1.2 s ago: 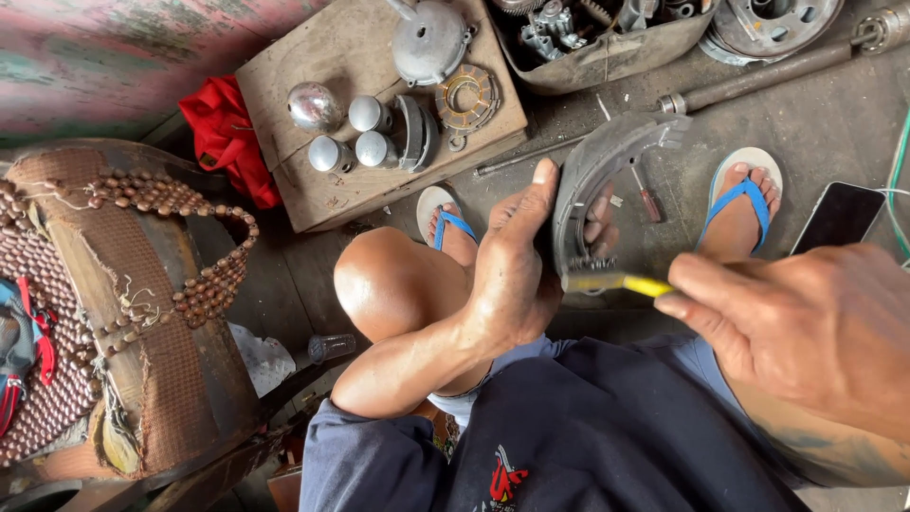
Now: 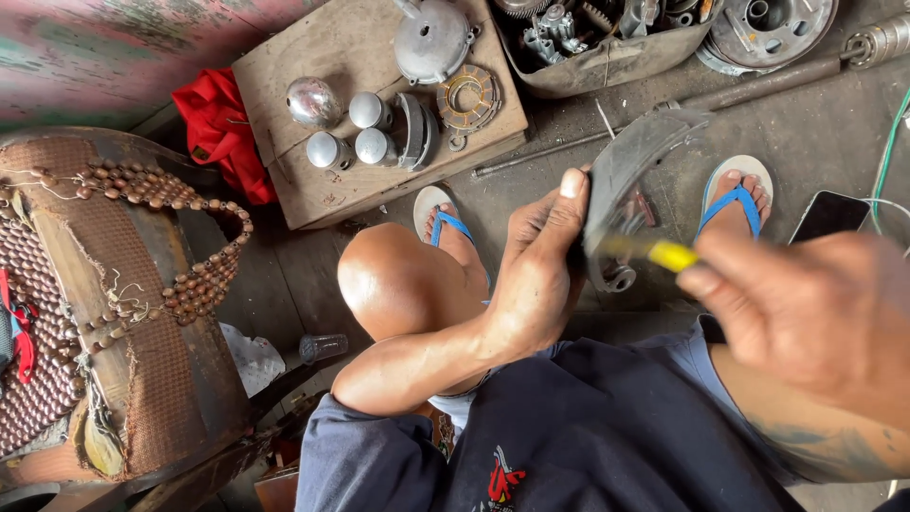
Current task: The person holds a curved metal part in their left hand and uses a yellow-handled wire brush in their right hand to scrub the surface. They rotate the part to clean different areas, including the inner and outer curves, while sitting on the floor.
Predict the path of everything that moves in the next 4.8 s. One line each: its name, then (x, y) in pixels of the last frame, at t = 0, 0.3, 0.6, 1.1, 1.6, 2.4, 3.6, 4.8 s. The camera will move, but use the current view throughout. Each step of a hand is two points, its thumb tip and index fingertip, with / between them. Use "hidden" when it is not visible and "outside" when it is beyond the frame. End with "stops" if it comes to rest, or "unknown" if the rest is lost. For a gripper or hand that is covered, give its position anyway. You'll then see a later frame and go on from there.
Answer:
curved gray metal brake shoe: (614, 174) (577, 158) (590, 173) (594, 173) (596, 180) (542, 167) (548, 171) (607, 187)
yellow-handled wire brush: (673, 256) (654, 315) (772, 161) (676, 272) (632, 316) (670, 278) (672, 275) (721, 235)
left hand: (576, 176)/(634, 208) (532, 158)/(587, 190) (555, 165)/(610, 194) (552, 172)/(608, 213) (554, 176)/(607, 218) (536, 222)/(583, 198) (553, 245)/(584, 203) (597, 255)/(611, 187)
right hand: (692, 274)/(719, 273) (678, 320)/(732, 327) (807, 177)/(849, 238) (699, 285)/(719, 281) (656, 336)/(699, 329) (717, 304)/(674, 258) (703, 294)/(674, 253) (732, 267)/(723, 213)

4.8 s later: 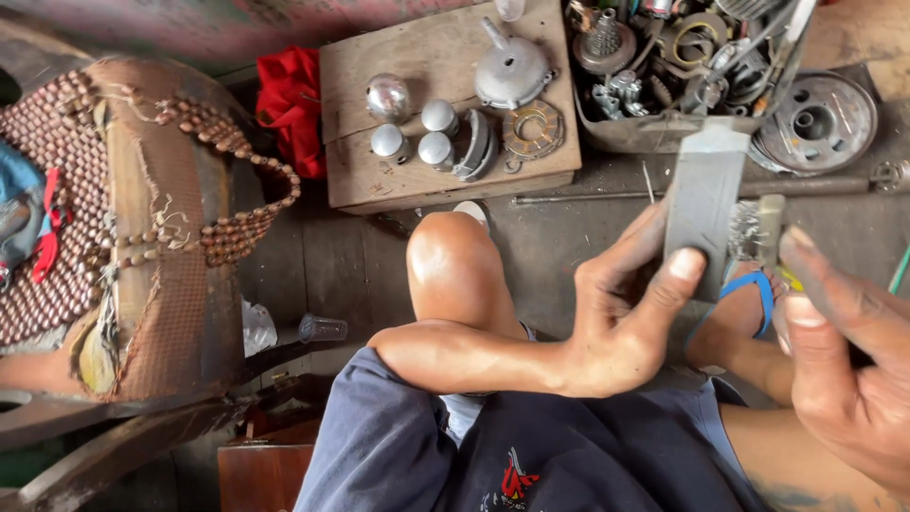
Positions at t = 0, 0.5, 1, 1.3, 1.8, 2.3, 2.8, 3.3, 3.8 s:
curved gray metal brake shoe: (705, 202) (717, 211) (682, 198) (711, 215) (706, 215) (642, 158) (633, 152) (629, 152) (655, 179)
yellow-handled wire brush: (785, 273) (814, 242) (769, 267) (806, 252) (795, 260) (724, 290) (708, 293) (733, 299) (735, 279)
left hand: (686, 257)/(703, 206) (698, 269)/(709, 199) (667, 253)/(679, 188) (697, 277)/(707, 232) (697, 276)/(703, 231) (627, 214)/(663, 203) (610, 187)/(653, 181) (607, 165)/(634, 183) (635, 233)/(641, 181)
right hand: (791, 303)/(789, 255) (828, 283)/(823, 216) (789, 301)/(767, 226) (824, 293)/(812, 207) (814, 290)/(795, 217) (748, 314)/(716, 266) (746, 298)/(703, 269) (755, 279)/(705, 267) (772, 296)/(730, 250)

